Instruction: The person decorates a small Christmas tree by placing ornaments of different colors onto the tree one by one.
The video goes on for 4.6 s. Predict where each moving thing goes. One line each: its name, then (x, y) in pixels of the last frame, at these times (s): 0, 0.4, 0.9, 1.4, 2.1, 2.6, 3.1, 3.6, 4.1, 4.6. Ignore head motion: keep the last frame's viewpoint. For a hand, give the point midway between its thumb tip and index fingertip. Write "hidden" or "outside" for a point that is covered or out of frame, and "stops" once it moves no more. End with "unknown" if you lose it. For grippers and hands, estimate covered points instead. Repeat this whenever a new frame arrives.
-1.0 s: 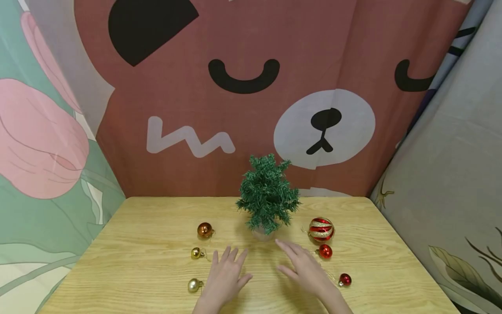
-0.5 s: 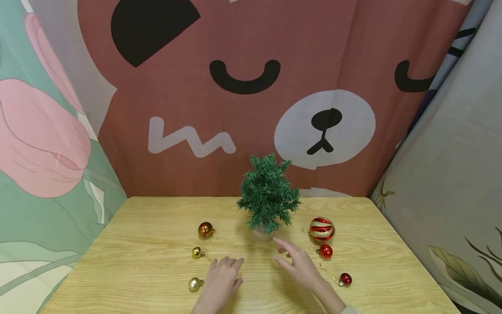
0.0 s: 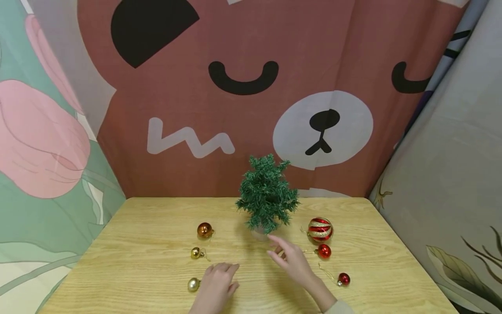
left hand: (241, 278) (236, 278) (226, 277) (215, 277) (189, 280) (190, 282) (190, 285) (191, 285) stops
right hand: (269, 245) (264, 239) (261, 229) (261, 224) stops

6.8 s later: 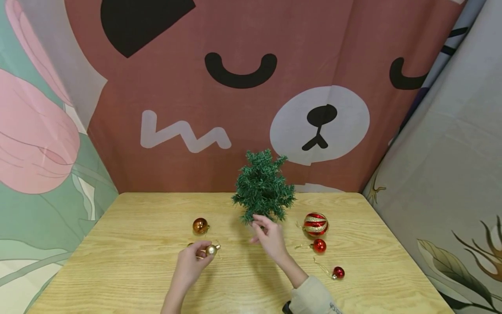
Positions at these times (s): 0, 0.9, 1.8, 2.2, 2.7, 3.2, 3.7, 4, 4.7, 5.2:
small matte pale gold ball ornament: (211, 250) (224, 241) (230, 229) (234, 223) stops
left hand: (215, 252) (227, 243) (233, 230) (239, 223) stops

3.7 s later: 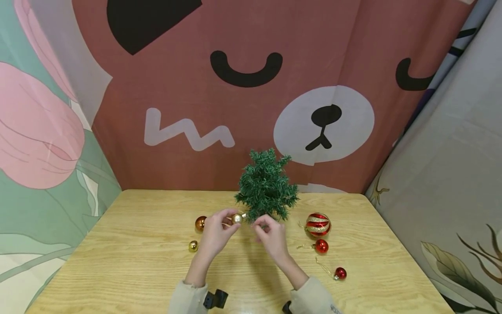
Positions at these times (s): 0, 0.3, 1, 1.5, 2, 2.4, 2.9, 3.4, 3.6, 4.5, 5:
small matte pale gold ball ornament: (237, 219) (237, 220) (236, 221) (237, 219) (238, 223) (239, 230) (241, 233) (246, 234) stops
left hand: (242, 219) (241, 219) (240, 222) (241, 219) (241, 224) (242, 232) (246, 234) stops
right hand: (256, 225) (256, 224) (255, 217) (254, 214) (254, 215) (255, 214) (254, 215) (253, 215) (253, 215) (253, 215) (253, 209)

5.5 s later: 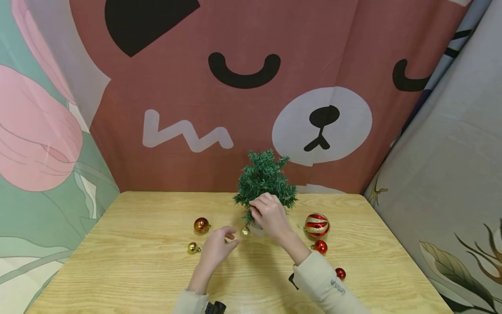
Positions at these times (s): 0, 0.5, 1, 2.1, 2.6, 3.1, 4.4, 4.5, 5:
left hand: (240, 238) (238, 240) (236, 239) (231, 242) (222, 241) (216, 242) (202, 243) (201, 243) (197, 242)

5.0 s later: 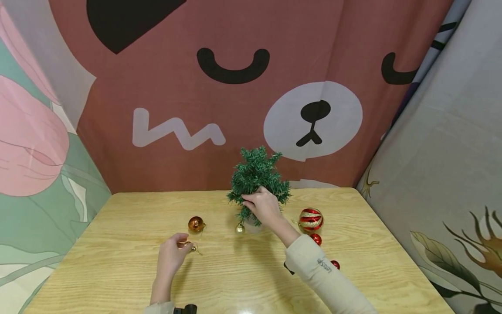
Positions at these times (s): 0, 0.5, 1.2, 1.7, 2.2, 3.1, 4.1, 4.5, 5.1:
small shiny gold ball ornament: (187, 246) (186, 246) (187, 246) (187, 247) (188, 247) (194, 232) (203, 220) (209, 216) (217, 210)
left hand: (191, 242) (190, 244) (190, 243) (190, 248) (191, 248) (198, 232) (205, 221) (211, 216) (220, 210)

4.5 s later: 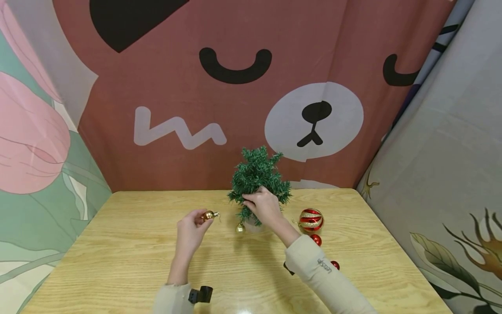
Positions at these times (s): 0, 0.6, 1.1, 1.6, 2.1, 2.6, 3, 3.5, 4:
small shiny gold ball ornament: (209, 215) (218, 209) (225, 206) stops
left hand: (211, 216) (220, 210) (228, 205) stops

